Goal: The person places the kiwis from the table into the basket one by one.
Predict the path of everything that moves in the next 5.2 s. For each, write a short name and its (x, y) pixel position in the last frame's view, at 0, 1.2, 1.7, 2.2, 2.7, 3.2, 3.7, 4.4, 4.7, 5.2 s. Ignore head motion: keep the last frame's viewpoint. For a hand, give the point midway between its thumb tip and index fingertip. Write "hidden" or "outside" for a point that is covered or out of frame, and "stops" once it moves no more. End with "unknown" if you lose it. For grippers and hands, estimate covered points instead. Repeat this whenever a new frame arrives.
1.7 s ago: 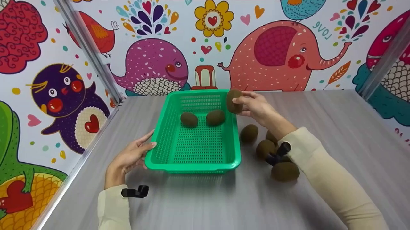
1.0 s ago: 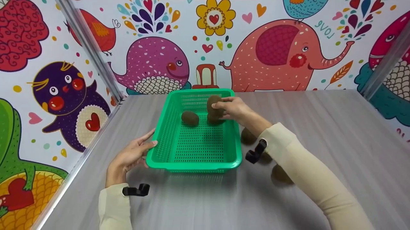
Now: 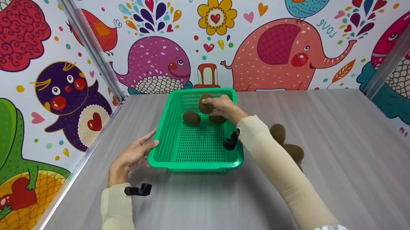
brown kiwi: (206, 103) (200, 108) (197, 111) stops
right hand: (210, 101) (209, 106) (206, 101) (211, 95) (227, 102) (248, 96) (265, 99) (259, 110) (258, 114) (253, 119)

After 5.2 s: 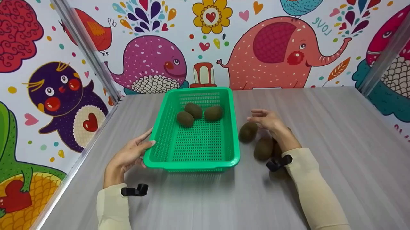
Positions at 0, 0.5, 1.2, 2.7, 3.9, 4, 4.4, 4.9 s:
brown kiwi: (248, 132) (248, 132) (248, 133) (249, 116) (236, 104) (231, 102) (218, 98) (205, 97)
right hand: (250, 118) (248, 123) (249, 128) (248, 113) (235, 100) (232, 99) (218, 95) (205, 95)

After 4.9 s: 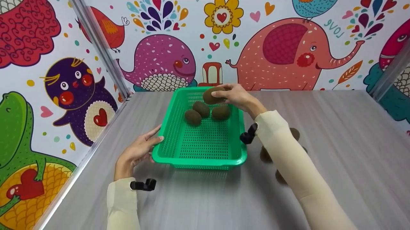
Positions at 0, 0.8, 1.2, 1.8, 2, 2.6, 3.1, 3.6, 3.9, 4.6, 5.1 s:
brown kiwi: (215, 96) (211, 108) (208, 115) (224, 129) stops
right hand: (213, 94) (212, 106) (212, 111) (213, 106) (218, 103) (247, 107) (272, 109) (288, 116) (293, 120) (294, 126) (291, 132)

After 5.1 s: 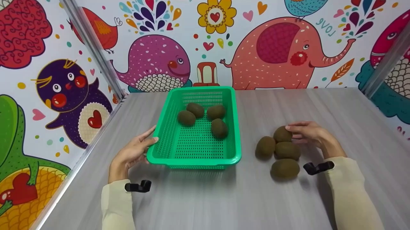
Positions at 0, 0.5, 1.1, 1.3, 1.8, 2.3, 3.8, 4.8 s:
brown kiwi: (283, 135) (283, 135) (284, 133) (284, 132) (283, 124) (278, 121) (243, 110) (214, 98)
right hand: (285, 130) (286, 133) (286, 133) (286, 131) (285, 122) (279, 119) (243, 109) (216, 95)

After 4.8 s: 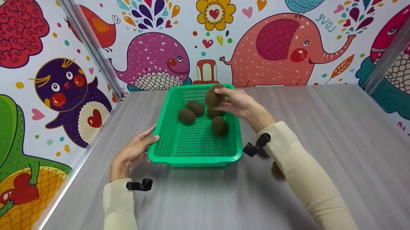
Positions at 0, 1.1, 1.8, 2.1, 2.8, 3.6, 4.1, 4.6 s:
brown kiwi: (215, 96) (202, 106) (202, 117) stops
right hand: (216, 92) (203, 102) (207, 110) (207, 109) (204, 104) (223, 119) (240, 125) (254, 130)

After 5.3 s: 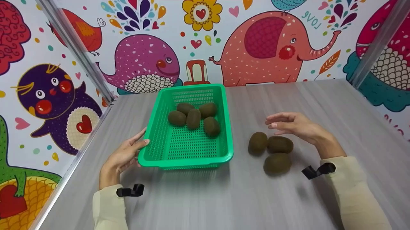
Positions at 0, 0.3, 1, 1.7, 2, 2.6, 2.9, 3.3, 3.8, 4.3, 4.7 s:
brown kiwi: (280, 145) (280, 145) (280, 145) (280, 145) (280, 146) (280, 140) (280, 132) (277, 127) (270, 125) (259, 128) (248, 126)
right hand: (269, 126) (275, 125) (278, 136) (276, 144) (278, 146) (278, 139) (278, 130) (277, 125) (271, 124) (262, 126) (252, 123)

